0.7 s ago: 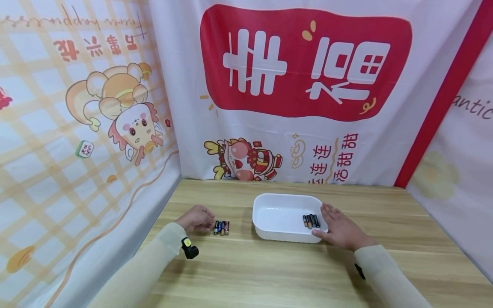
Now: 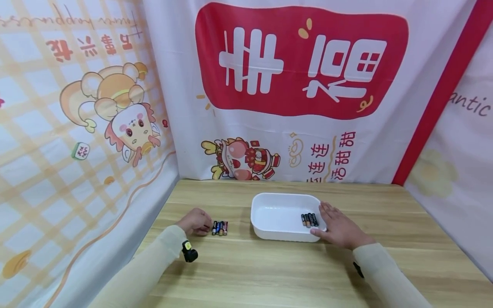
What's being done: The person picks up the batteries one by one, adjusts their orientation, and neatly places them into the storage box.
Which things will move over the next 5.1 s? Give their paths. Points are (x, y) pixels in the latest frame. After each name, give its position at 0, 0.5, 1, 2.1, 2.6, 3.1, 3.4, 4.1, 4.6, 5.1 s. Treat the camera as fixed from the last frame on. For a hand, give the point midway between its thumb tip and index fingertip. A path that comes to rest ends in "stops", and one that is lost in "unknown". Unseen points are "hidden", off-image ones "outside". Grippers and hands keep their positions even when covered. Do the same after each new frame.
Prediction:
black and silver battery: (214, 228) (214, 228) (215, 229) (214, 222) (221, 217) (229, 212) (234, 209) (245, 202) (254, 202) (263, 205)
left hand: (209, 224) (209, 225) (211, 226) (212, 220) (217, 214) (226, 208) (232, 205) (242, 199) (251, 199) (260, 202)

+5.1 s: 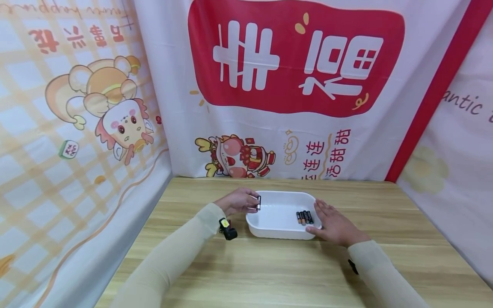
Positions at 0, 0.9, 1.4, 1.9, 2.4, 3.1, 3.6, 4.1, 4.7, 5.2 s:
black and silver battery: (259, 203) (272, 206) (281, 208) (285, 209) (289, 212) (293, 216) stops
left hand: (256, 199) (270, 203) (278, 206) (282, 207) (287, 211) (289, 216) (288, 216) (290, 215) (288, 215) (274, 207)

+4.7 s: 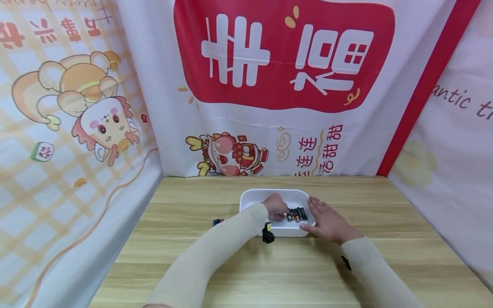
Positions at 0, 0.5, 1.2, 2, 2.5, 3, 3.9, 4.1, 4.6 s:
blue battery: (215, 222) (215, 222) (215, 222) (215, 222) (215, 222) (214, 225) (205, 228) (203, 227) (205, 224)
left hand: (281, 212) (267, 205) (229, 204) (202, 217) (206, 219) (208, 223) (204, 223) stops

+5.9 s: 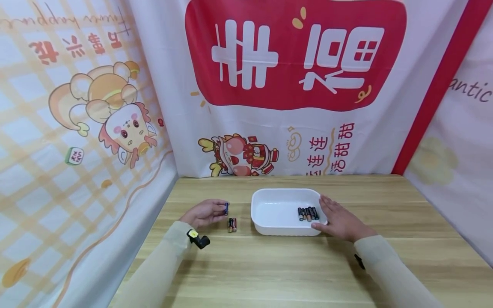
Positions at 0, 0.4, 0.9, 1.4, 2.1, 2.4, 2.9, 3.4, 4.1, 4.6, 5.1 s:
blue battery: (226, 209) (234, 205) (245, 197) (255, 195) (269, 196) (273, 197) (278, 199) (284, 201) (287, 204) (289, 206) (291, 209)
left hand: (223, 205) (231, 201) (242, 193) (252, 191) (265, 191) (270, 193) (274, 195) (280, 197) (284, 200) (287, 202) (288, 206)

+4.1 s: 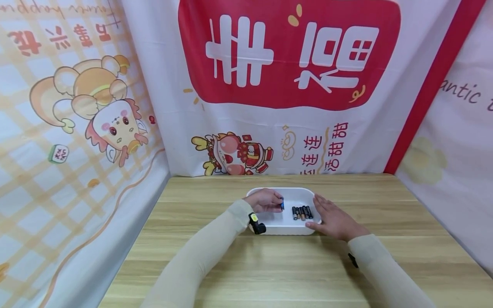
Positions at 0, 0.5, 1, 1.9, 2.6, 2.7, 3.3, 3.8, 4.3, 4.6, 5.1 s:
blue battery: (282, 204) (284, 205) (286, 208) (289, 213) stops
left hand: (279, 200) (281, 201) (283, 206) (285, 210) (285, 212) (285, 212) (286, 210) (281, 207) (263, 202) (254, 200) (238, 206)

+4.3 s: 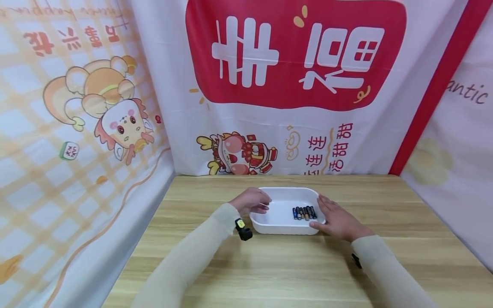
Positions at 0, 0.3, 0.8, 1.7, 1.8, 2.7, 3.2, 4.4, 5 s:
black and copper battery: (229, 221) (229, 221) (229, 221) (229, 221) (229, 221) (228, 225) (224, 224) (228, 209) (235, 203)
left hand: (267, 201) (259, 199) (242, 204) (224, 216) (225, 217) (224, 223) (223, 223) (225, 206) (232, 199)

